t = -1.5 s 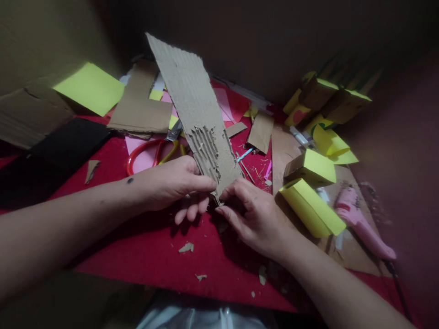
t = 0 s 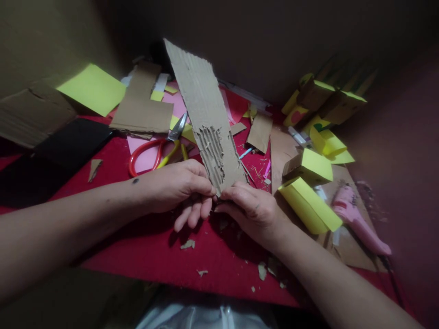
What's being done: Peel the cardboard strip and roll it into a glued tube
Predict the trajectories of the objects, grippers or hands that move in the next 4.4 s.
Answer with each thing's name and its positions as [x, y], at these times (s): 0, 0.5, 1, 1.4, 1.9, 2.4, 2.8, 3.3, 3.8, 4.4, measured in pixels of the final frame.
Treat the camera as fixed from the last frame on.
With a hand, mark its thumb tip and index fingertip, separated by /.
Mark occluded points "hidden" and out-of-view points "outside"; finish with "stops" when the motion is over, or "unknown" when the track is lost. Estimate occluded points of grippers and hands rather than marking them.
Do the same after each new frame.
corrugated cardboard strip: [206, 119] [209, 121] [214, 127] [217, 124] [219, 112] [222, 119] [215, 114] [227, 125] [221, 123] [228, 128]
left hand: [216, 196]/[209, 218] [218, 196]/[209, 217] [212, 190]/[205, 207] [219, 195]/[216, 207] [221, 198]/[210, 221] [221, 200]/[209, 221] [220, 188]/[209, 207] [219, 205]/[208, 221] [219, 197]/[209, 213] [221, 203]/[209, 215]
right hand: [217, 206]/[217, 205] [218, 205]/[223, 213] [234, 206]/[234, 208] [225, 201]/[224, 202] [228, 200]/[226, 207] [231, 195]/[220, 195] [231, 196]/[227, 195] [228, 193]/[221, 200] [233, 211]/[228, 219] [231, 195]/[223, 190]

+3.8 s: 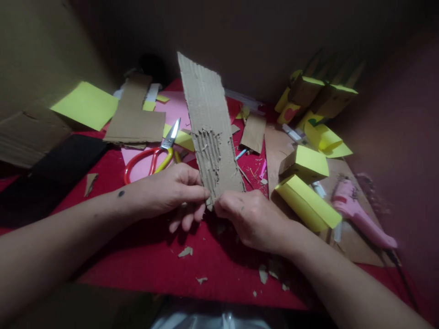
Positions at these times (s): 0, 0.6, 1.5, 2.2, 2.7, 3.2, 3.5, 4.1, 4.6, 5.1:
corrugated cardboard strip: [210, 128] [217, 133] [218, 152] [228, 151] [230, 152] [222, 144] [224, 141] stops
left hand: [213, 202]/[203, 220] [216, 208]/[204, 222] [221, 205]/[212, 211] [222, 187]/[212, 201] [221, 194]/[206, 208] [216, 181]/[201, 195] [216, 181]/[202, 198] [219, 189]/[208, 206] [221, 191]/[211, 208] [219, 187]/[206, 204]
right hand: [229, 215]/[225, 224] [226, 199]/[218, 195] [224, 200]/[220, 198] [223, 203]/[220, 203] [228, 205]/[226, 215] [235, 234]/[233, 241] [229, 199]/[233, 203] [224, 196]/[226, 199] [230, 196]/[229, 203] [244, 182]/[244, 184]

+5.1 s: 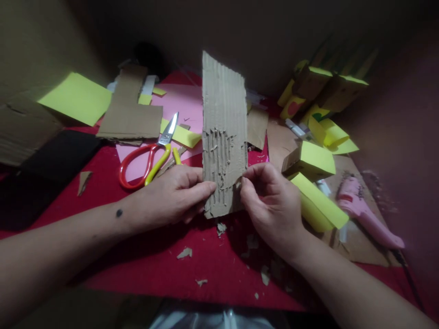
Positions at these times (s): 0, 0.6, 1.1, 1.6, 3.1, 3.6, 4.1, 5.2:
corrugated cardboard strip: [224, 135] [224, 143] [230, 148] [226, 151] [225, 147] [227, 139] stops
left hand: [219, 186]/[205, 203] [218, 187]/[202, 203] [219, 196]/[203, 212] [221, 190]/[202, 209] [218, 188]/[204, 204] [220, 194]/[208, 212] [219, 189]/[205, 208] [222, 195]/[212, 215]
right hand: [245, 180]/[245, 182] [240, 182]/[231, 175] [225, 194]/[222, 202] [231, 194]/[226, 201] [235, 190]/[231, 192] [229, 195]/[227, 200] [243, 183]/[244, 188] [233, 193]/[234, 203]

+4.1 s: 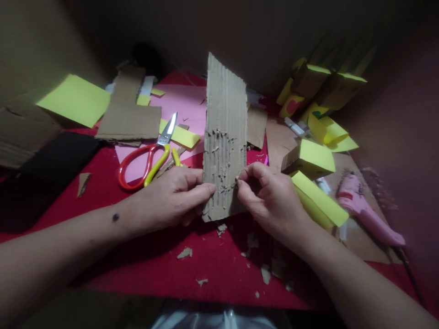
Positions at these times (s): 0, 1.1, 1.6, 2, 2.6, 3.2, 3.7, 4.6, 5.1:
corrugated cardboard strip: [226, 139] [227, 136] [232, 130] [228, 141] [240, 109] [248, 128] [254, 155] [332, 76] [294, 112]
left hand: [218, 189]/[205, 208] [221, 195]/[211, 214] [219, 188]/[203, 209] [216, 186]/[200, 206] [209, 159]/[203, 155] [239, 164]/[234, 164] [223, 144]/[221, 149] [287, 302]/[292, 287] unknown
right hand: [242, 182]/[244, 187] [232, 192]/[233, 203] [261, 167]/[262, 177] [306, 139]/[304, 146] [241, 175]/[232, 177] [248, 189]/[246, 185] [262, 213]/[255, 199] [295, 196]/[288, 180] [283, 199]/[280, 189]

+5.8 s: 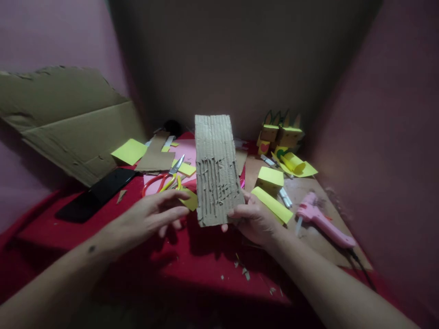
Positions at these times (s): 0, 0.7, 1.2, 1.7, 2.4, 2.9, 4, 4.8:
corrugated cardboard strip: [217, 169] [210, 191] [217, 211] [219, 218] [224, 215] [219, 215] [221, 221] [223, 221]
left hand: [187, 208]/[191, 204] [215, 167]/[216, 168] [215, 174]/[216, 176] [216, 176]/[217, 182] [217, 178]/[218, 179] [231, 203]/[229, 207] [234, 203]/[228, 210] [234, 199]/[225, 208]
right hand: [229, 216]/[222, 195] [217, 207]/[212, 208] [219, 200]/[214, 200] [217, 214]/[213, 204] [221, 212]/[220, 199] [228, 222]/[223, 206] [229, 229]/[223, 202] [231, 226]/[220, 192]

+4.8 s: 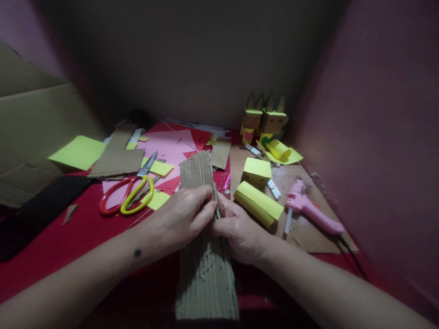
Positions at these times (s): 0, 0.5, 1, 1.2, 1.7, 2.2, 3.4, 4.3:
corrugated cardboard strip: [204, 233] [205, 233] [202, 232] [200, 234] [198, 233] [198, 222] [204, 231] [206, 231]
left hand: [216, 203]/[206, 215] [218, 200]/[208, 212] [211, 196]/[201, 207] [208, 202]/[198, 210] [205, 201]/[193, 211] [204, 193]/[207, 192] [216, 193]/[203, 203] [209, 189]/[205, 196]
right hand: [214, 237]/[199, 197] [210, 238]/[198, 198] [208, 213]/[209, 217] [205, 216]/[206, 221] [205, 220]/[198, 210] [207, 210]/[199, 203] [214, 211]/[199, 204] [216, 212]/[200, 207]

